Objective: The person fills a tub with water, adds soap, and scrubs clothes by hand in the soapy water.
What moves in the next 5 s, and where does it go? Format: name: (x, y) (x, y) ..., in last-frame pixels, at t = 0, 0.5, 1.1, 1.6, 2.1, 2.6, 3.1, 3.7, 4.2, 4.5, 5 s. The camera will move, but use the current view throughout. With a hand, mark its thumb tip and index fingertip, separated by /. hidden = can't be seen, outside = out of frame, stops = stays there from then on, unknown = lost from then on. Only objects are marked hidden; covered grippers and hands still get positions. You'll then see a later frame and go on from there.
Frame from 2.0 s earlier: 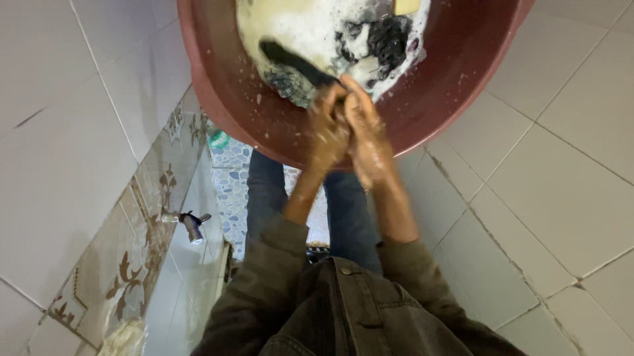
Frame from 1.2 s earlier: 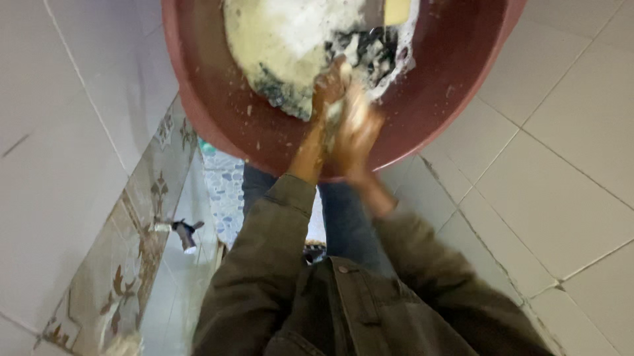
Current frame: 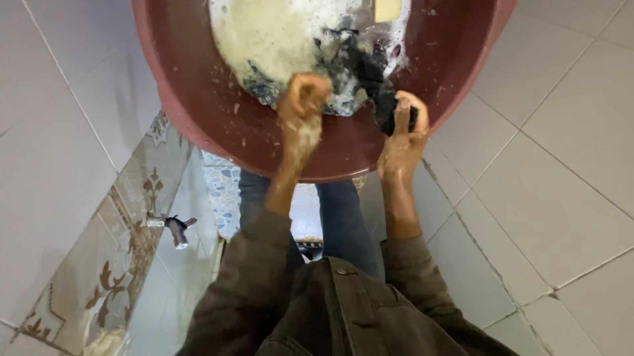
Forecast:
black sock: (381, 94) (315, 119) (300, 96) (284, 80) (267, 62) (299, 60) (286, 6) (286, 44) (281, 25) (278, 12) (306, 74)
left hand: (322, 93)/(329, 87) (308, 100)/(313, 77) (308, 82)/(319, 66) (247, 28)/(253, 18) (266, 29)/(277, 19) (279, 43)/(290, 39) (236, 22)/(261, 34) (237, 15)/(259, 12) (217, 0)/outside (263, 51)/(284, 49) (289, 44)/(306, 55)
right hand: (404, 97)/(397, 91) (292, 140)/(293, 142) (304, 82)/(305, 72) outside (255, 82)/(257, 83) (307, 18)/(306, 27) outside (300, 9)/(320, 4) outside (284, 26)/(283, 25) (291, 57)/(295, 59)

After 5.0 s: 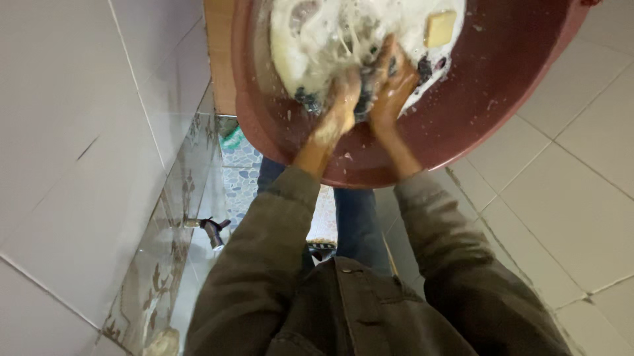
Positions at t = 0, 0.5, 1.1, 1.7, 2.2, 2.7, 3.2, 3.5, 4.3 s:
black sock: (368, 87) (348, 85) (378, 17) (352, 62) (389, 18) (331, 70) (434, 50) (420, 67) (365, 102)
left hand: (355, 58)/(365, 68) (332, 52)/(342, 63) (303, 45)/(309, 49) (339, 40)/(345, 40) (303, 36)/(315, 34) (335, 35)/(342, 39) (361, 70)/(343, 54) (349, 80)/(336, 64) (363, 76)/(369, 78)
right hand: (357, 71)/(357, 72) (374, 46)/(366, 52) (369, 7)/(370, 3) (373, 23)/(375, 25) (385, 1)/(385, 7) (320, 87)/(327, 87) (436, 36)/(440, 36) (433, 76)/(435, 68) (354, 124)/(354, 127)

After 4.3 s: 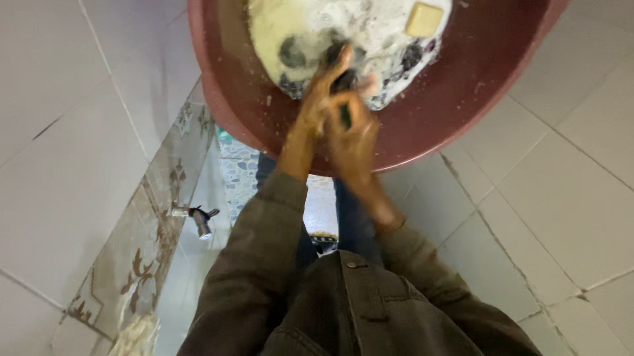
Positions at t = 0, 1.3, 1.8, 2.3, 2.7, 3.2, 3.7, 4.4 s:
black sock: (343, 83) (324, 44) (318, 25) (326, 12) (333, 0) outside (388, 50) (384, 55)
left hand: (341, 56)/(352, 60) (323, 11)/(323, 11) outside outside (300, 46)/(321, 43) (349, 43)/(346, 40) outside (344, 72)/(348, 69)
right hand: (327, 105)/(328, 109) (312, 55)/(318, 38) (334, 1)/(336, 0) unknown

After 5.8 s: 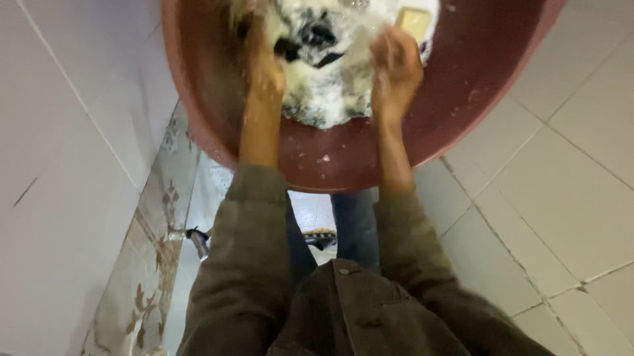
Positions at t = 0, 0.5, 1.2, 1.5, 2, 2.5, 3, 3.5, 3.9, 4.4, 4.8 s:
black sock: (312, 42) (351, 72) (303, 152) (276, 185) (376, 126) (353, 40) (319, 56) (314, 137) (272, 117) stops
yellow soap bar: (414, 23) (414, 23) (414, 23) (414, 23) (425, 23) (415, 27) (354, 65) (380, 48) (383, 70) (424, 62) (352, 147)
dark sock with purple pattern: (406, 63) (406, 63) (349, 129) (329, 111) (352, 62) (306, 2) (341, 24) (343, 22) (345, 79) (327, 80) (312, 45)
light grey sock: hidden hidden hidden hidden hidden hidden hidden hidden hidden (387, 66) (352, 99)
left hand: (281, 29)/(262, 15) (311, 96)/(319, 86) (316, 127)/(328, 124) (322, 139)/(306, 114) (337, 98)/(301, 76) (309, 39)/(274, 11) (329, 63)/(337, 68) (315, 75)/(335, 68) (343, 91)/(350, 81) (279, 71)/(291, 50) (341, 94)/(351, 90)
right hand: (378, 45)/(384, 36) (407, 75)/(402, 78) (342, 136)/(345, 126) (373, 122)/(373, 112) (403, 23)/(417, 10) (386, 21)/(410, 5) (332, 48)/(341, 50) (370, 44)/(362, 37) (363, 75)/(360, 51) (401, 52)/(409, 46) (341, 140)/(345, 131)

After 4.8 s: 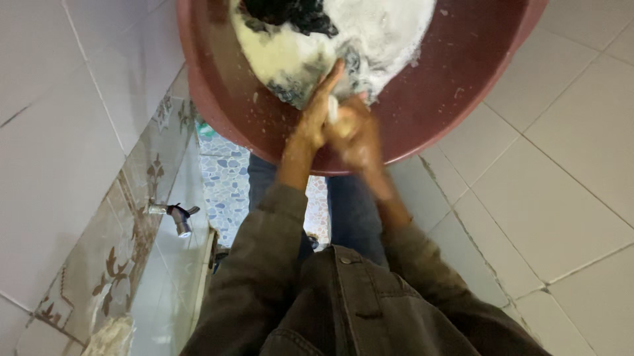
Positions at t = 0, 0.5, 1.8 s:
yellow soap bar: (343, 125) (381, 121) (371, 100)
left hand: (337, 71)/(347, 75) (374, 96)/(375, 85) (329, 90)/(340, 83)
right hand: (333, 115)/(338, 106) (390, 97)/(388, 77) (369, 78)/(365, 73)

